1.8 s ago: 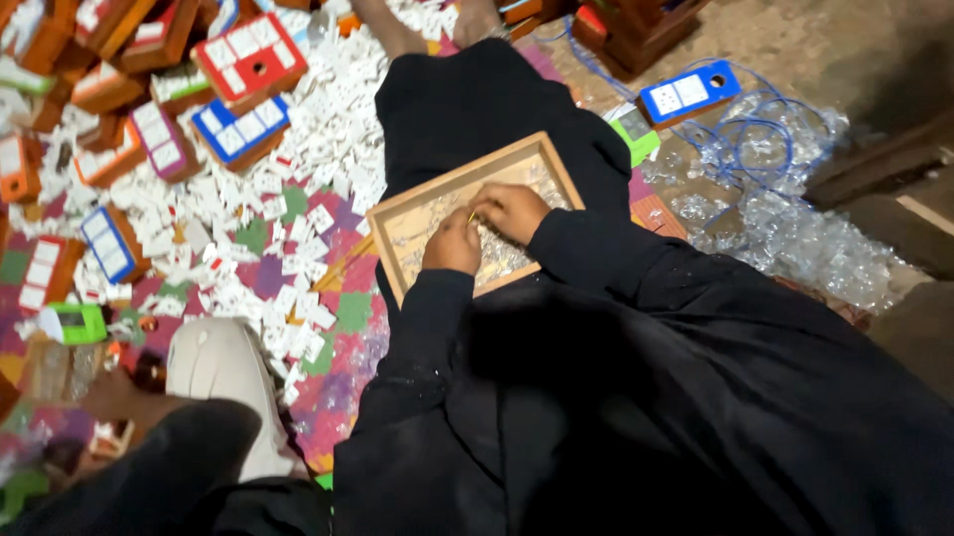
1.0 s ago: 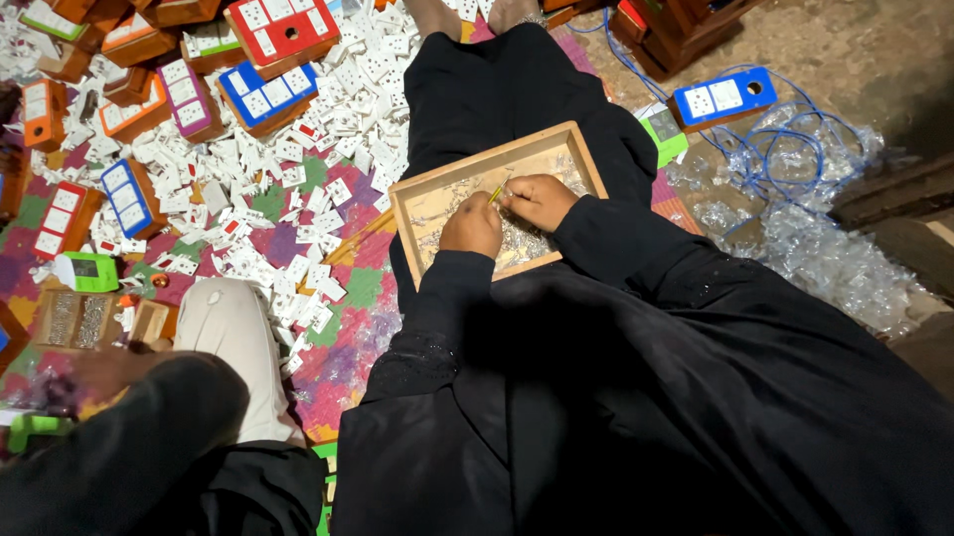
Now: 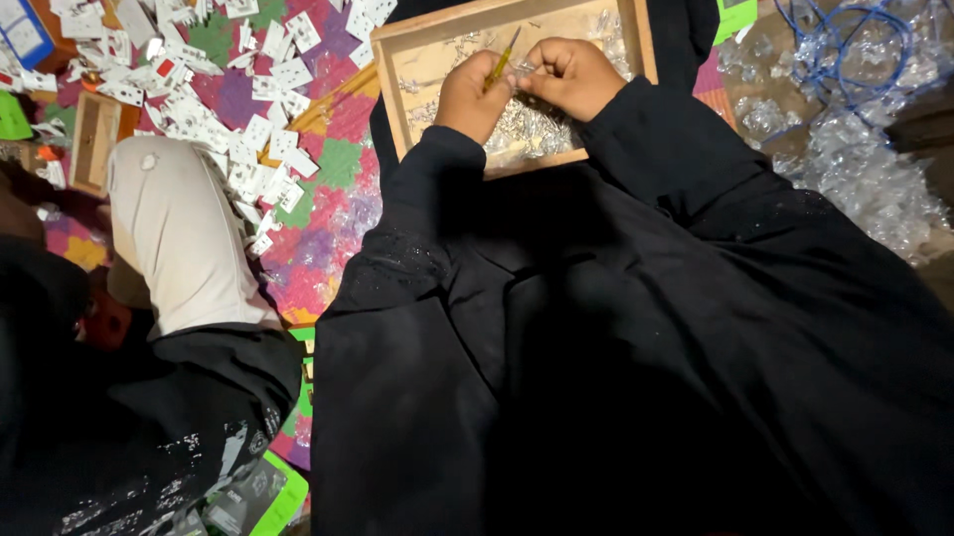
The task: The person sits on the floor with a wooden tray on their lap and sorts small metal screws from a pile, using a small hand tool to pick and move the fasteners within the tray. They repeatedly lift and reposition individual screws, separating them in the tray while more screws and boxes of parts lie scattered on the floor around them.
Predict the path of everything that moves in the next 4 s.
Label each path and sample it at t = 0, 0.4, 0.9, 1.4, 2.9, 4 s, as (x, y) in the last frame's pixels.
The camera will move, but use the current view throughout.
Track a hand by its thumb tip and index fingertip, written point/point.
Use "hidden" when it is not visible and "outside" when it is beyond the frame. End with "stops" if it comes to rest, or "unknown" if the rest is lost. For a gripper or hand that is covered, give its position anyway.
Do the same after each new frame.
small yellow screwdriver: (501, 63) (495, 58) (500, 63) (329, 53) (502, 80) (500, 55)
left hand: (510, 77)/(507, 79) (492, 76)/(485, 66) (509, 79)/(502, 55) (343, 74)/(334, 63) (510, 89)/(503, 87) (489, 68)/(493, 47)
right hand: (524, 83)/(532, 85) (535, 84)/(537, 85) (528, 79)/(530, 81) (535, 58)/(535, 57) (525, 91)/(530, 85) (512, 16)/(510, 26)

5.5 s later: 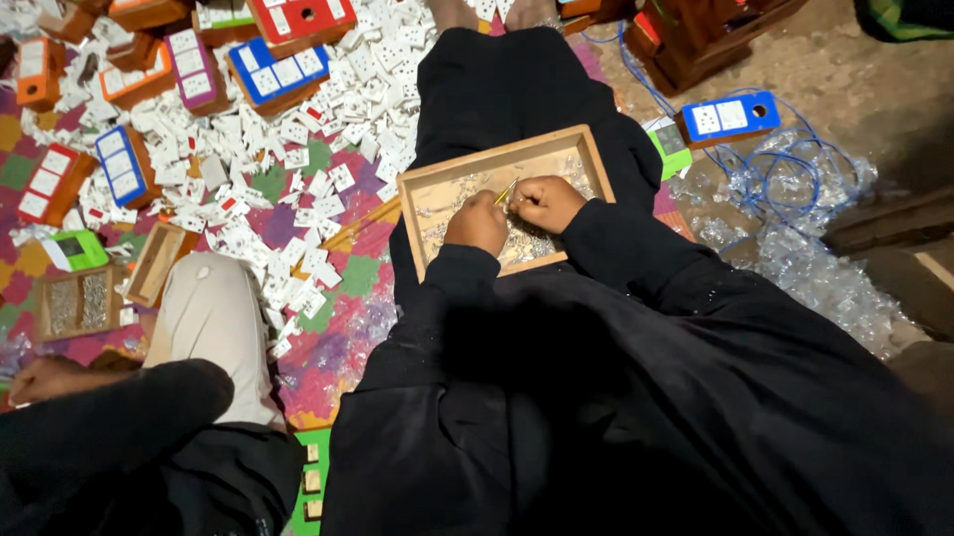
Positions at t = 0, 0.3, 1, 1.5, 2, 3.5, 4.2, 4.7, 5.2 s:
small yellow screwdriver: (504, 194) (502, 196) (505, 193) (503, 196) (503, 200) (500, 252) (507, 249) (491, 206) (494, 209)
left hand: (496, 207)/(493, 201) (488, 202)/(487, 197) (509, 206)/(506, 209) (498, 211)/(492, 202) (498, 214)/(491, 208) (475, 259)/(493, 249) (498, 256)/(497, 250) (503, 220)/(499, 222) (507, 218)/(504, 215)
right hand: (517, 206)/(521, 208) (524, 220)/(521, 224) (518, 211)/(521, 211) (526, 216)/(531, 220) (523, 208)/(526, 208) (534, 190)/(543, 200) (528, 194)/(523, 183) (515, 213)/(513, 213) (516, 211)/(519, 213)

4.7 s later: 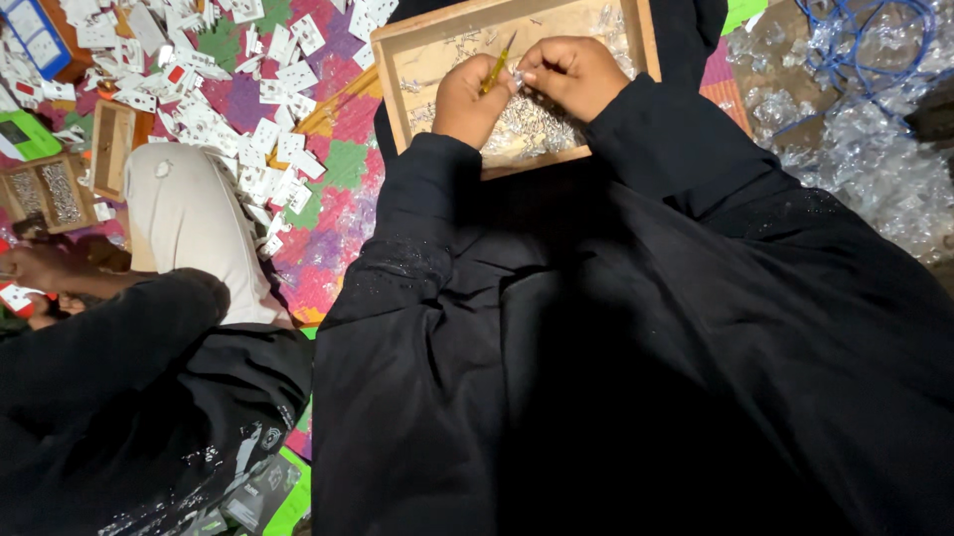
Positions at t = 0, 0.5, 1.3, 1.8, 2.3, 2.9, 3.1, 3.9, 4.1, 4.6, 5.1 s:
small yellow screwdriver: (496, 67) (499, 71) (502, 69) (508, 73) (532, 56) (534, 51) (528, 52) (486, 36) (519, 61) (512, 60) (489, 52)
left hand: (511, 86)/(506, 88) (516, 83)/(512, 80) (508, 80)/(501, 79) (513, 84)/(505, 75) (527, 72)/(528, 51) (524, 65)/(527, 51) (529, 58)/(526, 46) (493, 47)/(484, 40) (525, 71)/(521, 60) (523, 73)/(518, 77) (490, 72)/(483, 67)
right hand: (527, 76)/(524, 76) (528, 73)/(532, 77) (523, 87)/(524, 79) (528, 81)/(531, 81) (559, 15)/(563, 21) (552, 36)/(548, 37) (541, 37)/(540, 34) (537, 101)/(541, 105) (544, 84)/(539, 81) (533, 70)/(539, 72) (537, 79)/(548, 81)

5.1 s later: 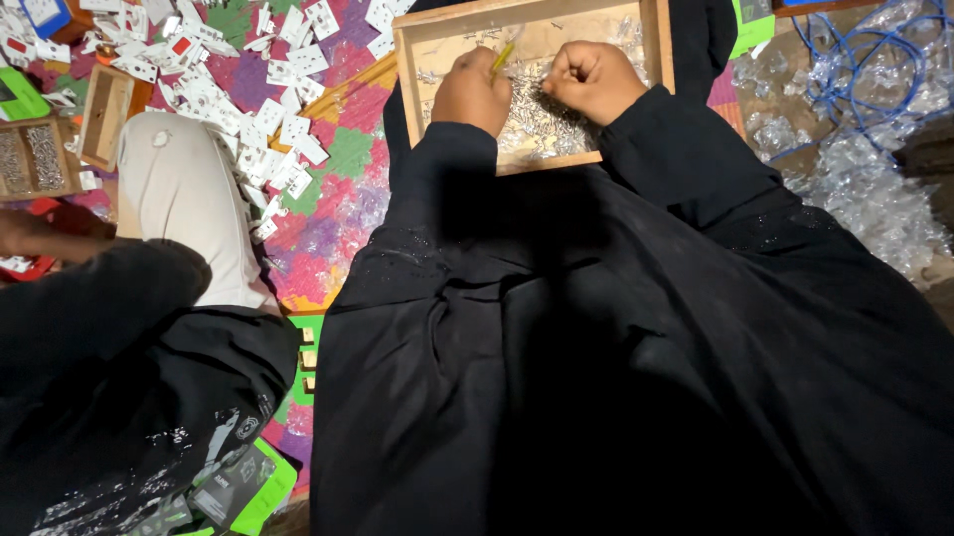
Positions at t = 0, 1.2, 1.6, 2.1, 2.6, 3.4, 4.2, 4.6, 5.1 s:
small yellow screwdriver: (502, 55) (535, 85) (538, 84) (542, 82) (486, 41) (491, 38) (503, 54) (504, 46) (518, 44)
left hand: (502, 74)/(495, 69) (533, 92)/(533, 81) (343, 109)/(300, 101) (544, 110)/(531, 90) (509, 53)/(511, 53) (514, 43)/(512, 37) (516, 59)/(505, 58) (513, 51)/(507, 42) (511, 53)/(509, 43)
right hand: (548, 85)/(558, 88) (545, 90)/(531, 90) (568, 47)/(564, 17) (586, 12)/outside (544, 19)/outside (511, 54)/(515, 47) (515, 61)/(514, 55) (535, 23)/(530, 29) (537, 3)/(533, 12)

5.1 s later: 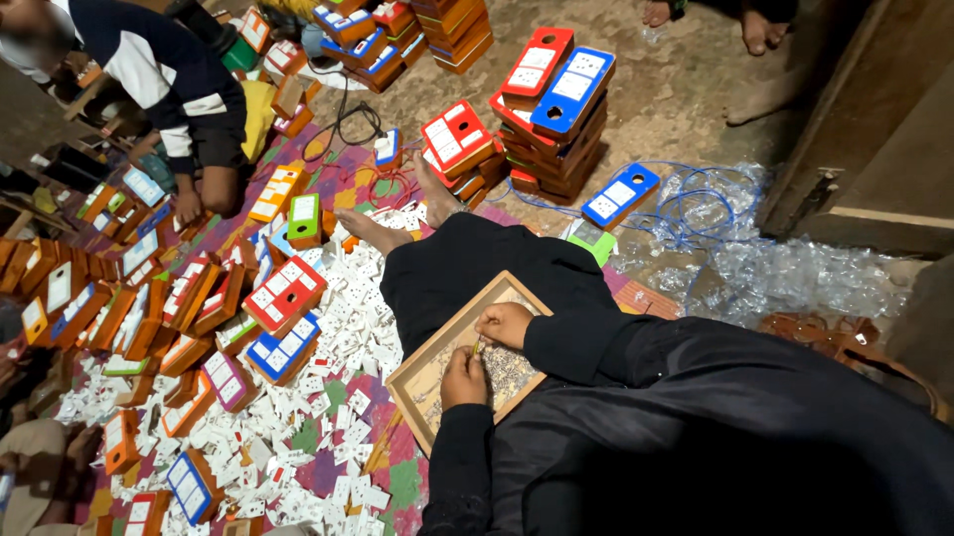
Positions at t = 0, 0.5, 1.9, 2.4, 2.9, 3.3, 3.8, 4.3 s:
left hand: (475, 356)/(472, 351) (479, 353)/(475, 351) (476, 348)/(477, 349) (476, 348)/(475, 344) (473, 355)/(466, 355) (480, 360)/(474, 360) (491, 352)/(486, 355) (499, 348)/(491, 350)
right hand: (468, 325)/(471, 330) (475, 343)/(474, 341) (481, 364)/(482, 355) (474, 351)/(479, 351) (487, 361)/(488, 361) (491, 346)/(485, 347) (501, 348)/(502, 350) (500, 344)/(499, 341)

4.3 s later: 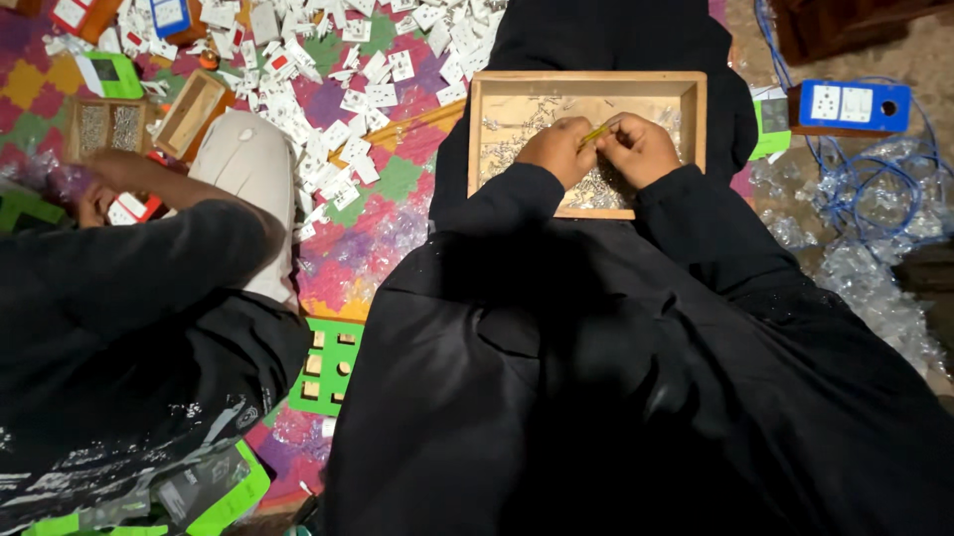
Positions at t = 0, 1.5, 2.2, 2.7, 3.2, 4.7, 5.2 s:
small yellow screwdriver: (593, 136) (564, 193) (543, 194) (528, 196) (538, 122) (552, 117) (554, 119)
left hand: (598, 142)/(587, 136) (542, 189)/(556, 188) (411, 140)/(403, 135) (523, 199)/(532, 188) (546, 136)/(542, 131) (575, 127)/(573, 125) (581, 129)/(577, 122)

